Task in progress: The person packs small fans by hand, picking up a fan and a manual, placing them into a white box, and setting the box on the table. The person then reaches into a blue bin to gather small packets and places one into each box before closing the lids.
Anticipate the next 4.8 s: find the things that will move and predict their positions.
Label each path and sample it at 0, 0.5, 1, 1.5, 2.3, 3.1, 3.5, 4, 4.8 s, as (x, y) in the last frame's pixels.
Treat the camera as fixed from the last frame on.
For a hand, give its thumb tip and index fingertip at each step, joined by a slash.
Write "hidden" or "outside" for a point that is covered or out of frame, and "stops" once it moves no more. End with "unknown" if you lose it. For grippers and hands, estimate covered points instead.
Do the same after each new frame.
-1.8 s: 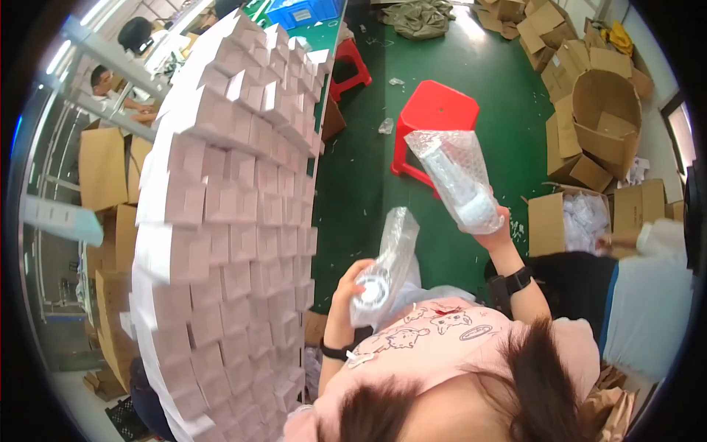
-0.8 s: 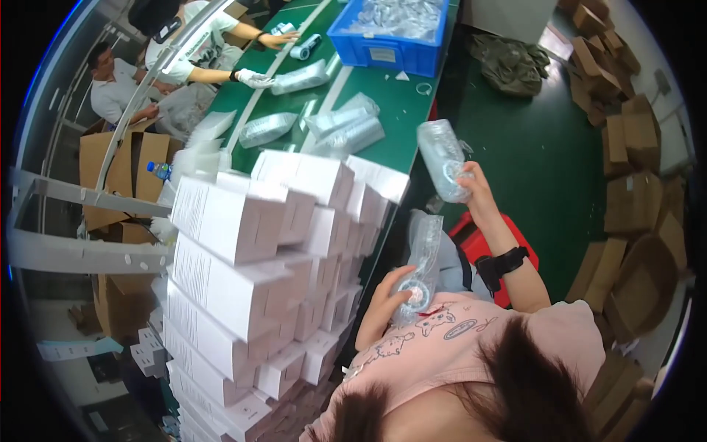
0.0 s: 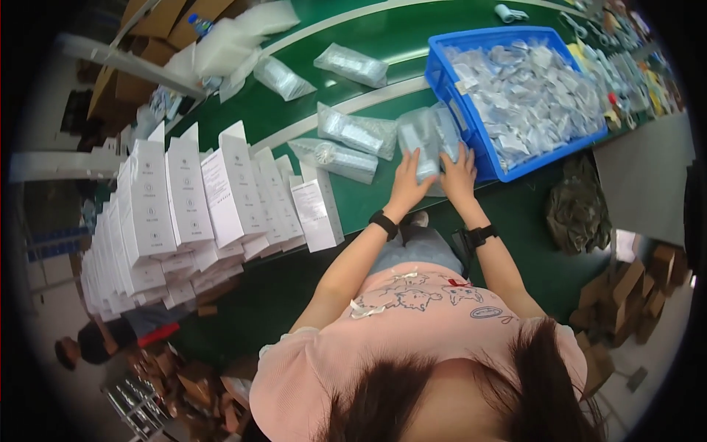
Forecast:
bubble-wrapped fan: (336, 159) (329, 152) (334, 151) (357, 145) (374, 146) stops
bubble-wrapped fan: (356, 130) (356, 130) (356, 130) (377, 120) (383, 122) stops
bubble-wrapped fan: (282, 76) (282, 76) (282, 76) (282, 76) (282, 76) (282, 76) (230, 110) (264, 72) (318, 126)
bubble-wrapped fan: (352, 65) (352, 65) (352, 65) (352, 65) (352, 65) (438, 130) (432, 128) stops
white carton box: (317, 210) (317, 210) (317, 210) (317, 210) (312, 171) (303, 172) (308, 173) (312, 161) (339, 175)
left hand: (424, 176)/(410, 152) (332, 201)/(305, 176) unknown
right hand: (450, 174)/(446, 156) (350, 173)/(340, 144) (355, 166)/(340, 138) (362, 172)/(344, 141) (331, 171)/(320, 125) (444, 131)/(429, 101) (229, 119)/(230, 91) (270, 65)/(278, 47) (337, 151)/(332, 124)

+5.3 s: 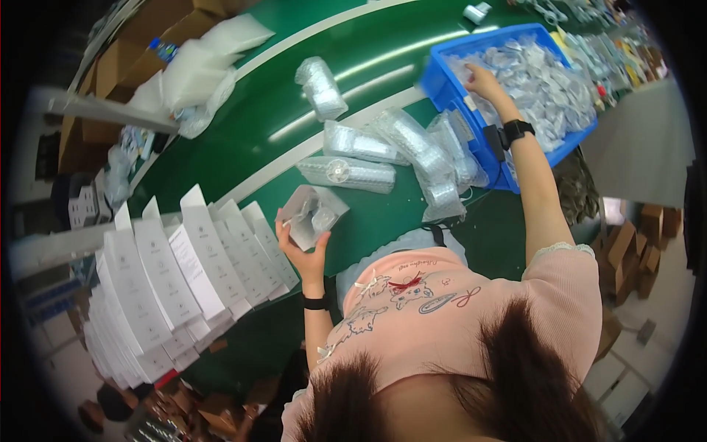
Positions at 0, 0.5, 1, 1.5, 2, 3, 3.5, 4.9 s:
bubble-wrapped fan: (321, 88) (321, 88) (321, 88) (321, 88) (321, 88) (269, 106) (347, 168) (345, 211)
white carton box: (313, 215) (311, 215) (308, 207) (289, 169) (276, 52) (157, 147) stops
white carton box: (208, 260) (208, 260) (208, 260) (208, 260) (227, 237) (308, 224) (302, 210) (341, 215)
small plastic packet: (462, 73) (408, 103) (322, 207) hidden hidden hidden hidden hidden
left hand: (327, 230)/(290, 225) (310, 215)/(303, 216) (310, 209)/(303, 211) (265, 245)/(238, 237) (251, 286)/(225, 249) (301, 221)/(284, 222) (307, 211)/(278, 191) (343, 230)/(331, 220)
right hand: (464, 85)/(464, 71) (420, 112)/(425, 97) (343, 227)/(337, 215) (335, 184)/(322, 124) (290, 57)/(306, 17) (268, 108)/(257, 57) (348, 167)/(345, 129) (505, 105)/(506, 96)

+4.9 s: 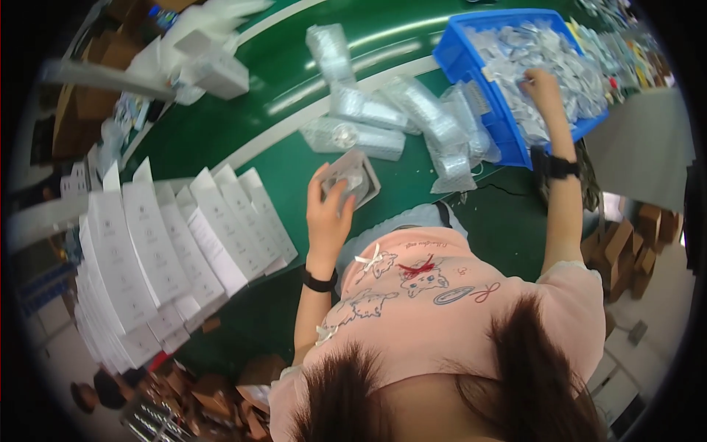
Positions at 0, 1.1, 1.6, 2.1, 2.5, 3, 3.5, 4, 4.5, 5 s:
bubble-wrapped fan: (352, 180) (325, 137) hidden hidden hidden hidden hidden hidden hidden hidden
bubble-wrapped fan: (330, 55) (330, 55) (330, 55) (267, 91) (269, 60) (287, 139) (346, 177) (340, 172) (340, 165) (340, 159)
white carton box: (350, 182) (316, 134) (312, 7) (269, 34) stops
white carton box: (226, 232) (224, 225) (311, 194) (301, 190) (298, 168) (317, 186) (340, 181) (333, 172) (329, 174) (329, 159)
small plastic packet: hidden hidden hidden hidden hidden hidden (513, 72) (500, 69) (336, 180) (352, 172)
left hand: (350, 200)/(339, 188) (255, 250)/(221, 219) (307, 198)/(272, 180) (298, 193)/(279, 178) (321, 191)/(283, 167) (336, 180)/(290, 178) (361, 205)/(323, 194) (331, 185)/(323, 180) (323, 180)/(319, 178) (267, 204)/(223, 193)
right hand: (522, 84)/(523, 76) (357, 165)/(368, 80) (328, 15)/outside (272, 86)/(272, 50) (301, 52)/(313, 5) (306, 152)/(319, 110) (512, 82)/(513, 72) (498, 83)/(508, 51) (356, 186)/(328, 180) (356, 190)/(345, 131)

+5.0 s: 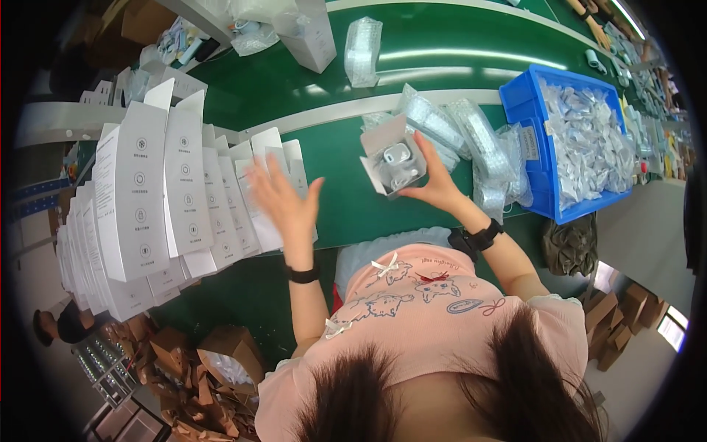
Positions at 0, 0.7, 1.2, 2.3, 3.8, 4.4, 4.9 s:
bubble-wrapped fan: (397, 160) (421, 5) (400, 12) hidden hidden hidden hidden
bubble-wrapped fan: (362, 52) (362, 52) (321, 65) (401, 127) (395, 180) (398, 178) (354, 31)
white carton box: (393, 158) outside (247, 49) stops
white carton box: (268, 190) (340, 176) (343, 193) (387, 171) (401, 178) (403, 184) (343, 41)
white carton box: hidden (286, 202) (286, 202) (286, 202) (286, 202) (286, 202) (330, 196)
left hand: (307, 182)/(268, 157) (355, 215)/(331, 178) (343, 187)/(326, 174) (403, 181)/(364, 158) (386, 178)/(380, 175) (333, 176)/(307, 154) (345, 219)/(328, 177)
right hand: (402, 195)/(410, 136) (405, 17)/outside (315, 52)/(326, 34) (385, 137)/(398, 94) (415, 202)/(406, 191) (411, 209)/(423, 150) (362, 58)/(381, 6)

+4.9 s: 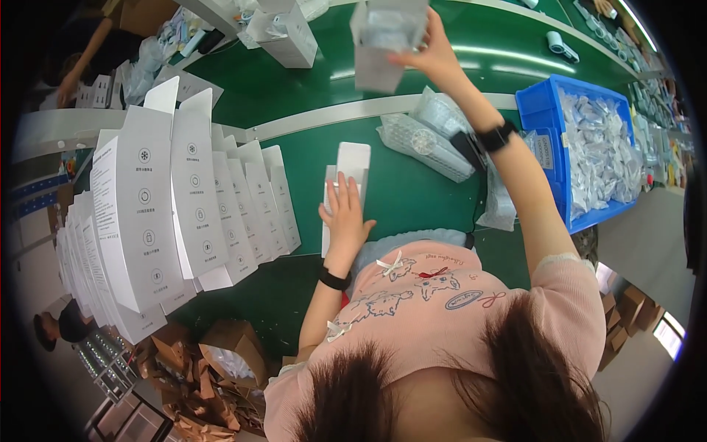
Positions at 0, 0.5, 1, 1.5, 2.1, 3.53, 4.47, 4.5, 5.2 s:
bubble-wrapped fan: (426, 147) (426, 147) (421, 143) (405, 170) (378, 130) (403, 193) hidden hidden hidden
white carton box: (387, 44) (349, 39) stops
white carton box: (346, 197) (349, 201) (369, 162) (367, 180) (369, 172) (404, 197) (397, 213) (395, 212) (400, 92)
small plastic packet: hidden hidden hidden hidden hidden (561, 131) (392, 205) (390, 204) hidden
left hand: (360, 220)/(345, 177) (355, 197)/(337, 170) (376, 179)/(345, 141) (385, 178)/(343, 155) (380, 177)/(335, 145) (388, 206)/(380, 192) (384, 188)/(376, 185) (385, 188)/(376, 185) (321, 92)/(300, 85)
right hand: (390, 57)/(412, 4) (401, 54)/(404, 18) (442, 161)/(443, 142) (461, 136)/(447, 124) (378, 170)/(358, 158) (562, 154)/(561, 146) (412, 219)/(402, 212) (413, 220)/(402, 211) (408, 141)/(414, 68)

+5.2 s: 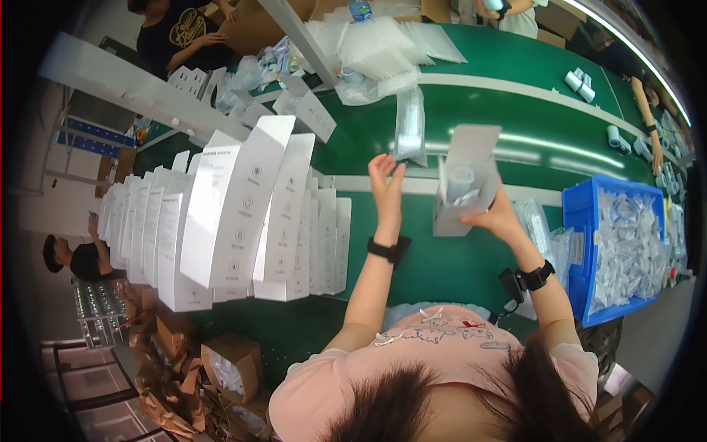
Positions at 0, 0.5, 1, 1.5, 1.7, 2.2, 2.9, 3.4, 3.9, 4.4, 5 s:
bubble-wrapped fan: (410, 126) (409, 150) (416, 198) (476, 229) (475, 236) (485, 262) (485, 254) (499, 211) (424, 254) (389, 236) (423, 246)
bubble-wrapped fan: hidden hidden hidden (521, 228) (521, 228) (521, 228) (521, 228) (521, 228) (458, 160) (465, 215) (490, 279)
white carton box: (465, 186) (446, 73) (378, 110) stops
white carton box: (232, 208) (232, 208) (232, 208) (232, 208) (234, 200) (442, 231) (441, 248) (445, 229) (419, 242) (382, 234) (414, 231)
left hand: (401, 165)/(385, 153) (416, 169)/(401, 158) (416, 234)/(407, 212) (231, 238)/(163, 235) (238, 240)/(196, 219) (420, 281)/(404, 248) (439, 275)/(423, 211) (454, 255)/(428, 222) (431, 271)/(395, 248) (393, 254)/(355, 235) (415, 257)/(395, 226)
right hand: (463, 224)/(480, 162) (443, 97)/(471, 66) (453, 122)/(429, 123) (487, 218)/(473, 191) (487, 225)/(471, 192) (489, 259)/(473, 213) (478, 255)/(492, 203) (529, 192)/(534, 173) (443, 181)/(445, 156) (457, 249)/(450, 242) (601, 230)/(603, 221)

